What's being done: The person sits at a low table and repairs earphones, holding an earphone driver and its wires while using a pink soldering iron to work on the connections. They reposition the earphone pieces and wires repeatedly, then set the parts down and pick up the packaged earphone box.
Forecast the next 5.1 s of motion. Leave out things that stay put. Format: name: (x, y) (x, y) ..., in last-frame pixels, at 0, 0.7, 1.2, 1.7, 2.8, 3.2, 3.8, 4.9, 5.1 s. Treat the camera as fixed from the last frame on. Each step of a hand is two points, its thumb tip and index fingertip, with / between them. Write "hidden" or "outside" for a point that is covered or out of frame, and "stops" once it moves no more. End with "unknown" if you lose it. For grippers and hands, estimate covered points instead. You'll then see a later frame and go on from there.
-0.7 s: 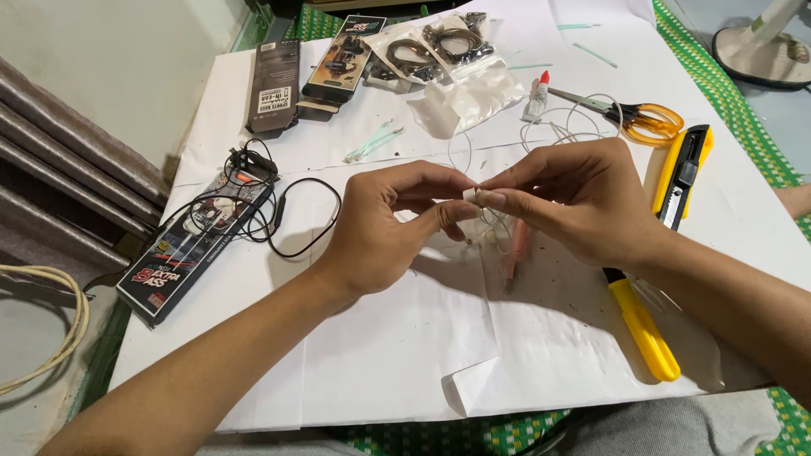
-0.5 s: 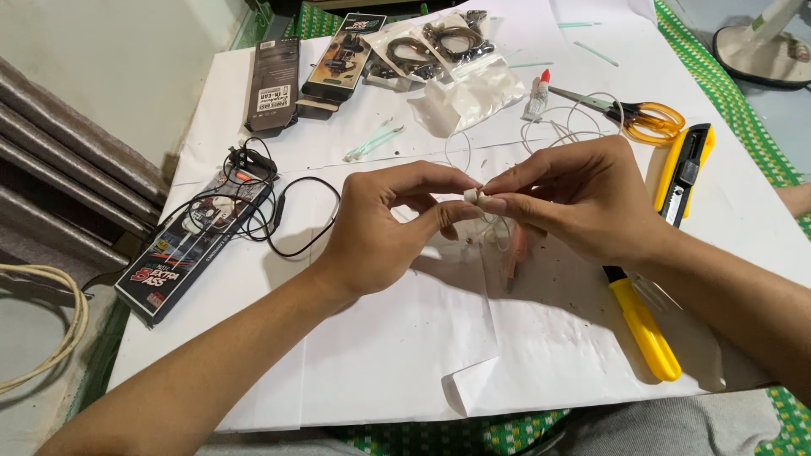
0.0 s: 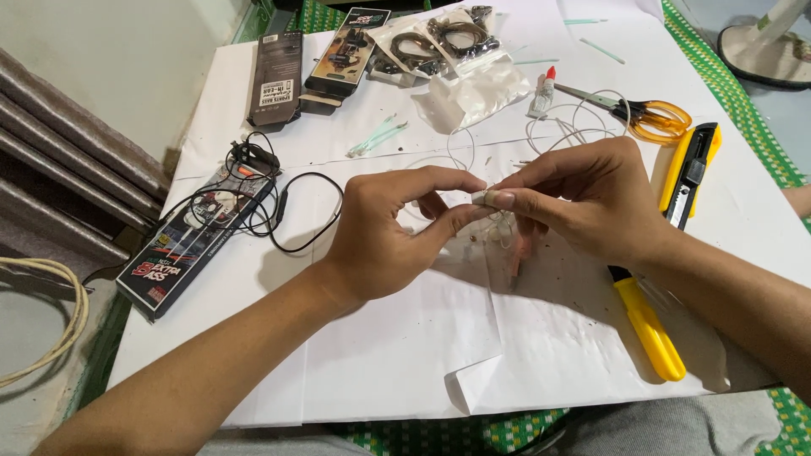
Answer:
white wired earphones: (482, 198) (480, 197) (481, 199) (485, 201) (487, 214) (485, 210) (482, 204) (475, 205) (476, 212)
left hand: (477, 218)/(482, 191) (478, 217)/(477, 195) (482, 219)/(477, 200) (485, 221)/(484, 199) (481, 230)/(489, 212) (480, 226)/(488, 206) (477, 218)/(489, 191) (474, 221)/(484, 197) (477, 230)/(479, 209)
right hand: (504, 206)/(499, 202) (510, 212)/(496, 202) (511, 214)/(496, 206) (500, 212)/(496, 216) (509, 230)/(506, 222) (513, 225)/(506, 214) (500, 216)/(497, 209) (506, 220)/(489, 208) (503, 222)/(486, 215)

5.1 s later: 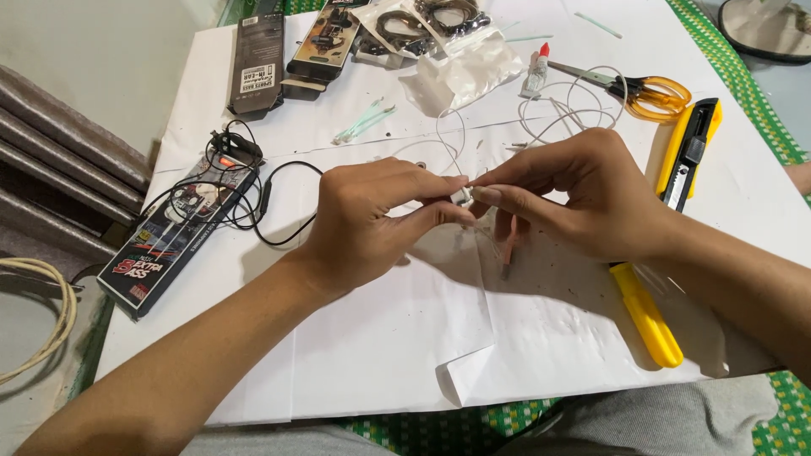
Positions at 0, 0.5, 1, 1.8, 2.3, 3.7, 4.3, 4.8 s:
white wired earphones: (463, 196) (467, 201) (465, 190) (432, 174) (460, 178) (480, 171) (466, 176) (466, 176)
black Extra Bass earphone box: (180, 229) (180, 229) (180, 229) (180, 229) (180, 229) (180, 229) (215, 184) (155, 231)
black wired earphones: (245, 191) (245, 191) (245, 191) (245, 191) (245, 191) (245, 191) (264, 185) (303, 157)
left hand: (464, 215)/(465, 193) (470, 221)/(470, 196) (468, 210)/(472, 185) (417, 140)/(417, 131) (452, 185)/(457, 170) (468, 213)/(484, 111) (240, 169)/(201, 198) (308, 154)/(300, 119)
right hand: (491, 205)/(474, 199) (495, 208)/(477, 204) (495, 202)/(479, 198) (493, 232)/(500, 228) (480, 230)/(486, 180) (484, 196)/(480, 190) (483, 206)/(481, 199) (485, 208)/(479, 200)

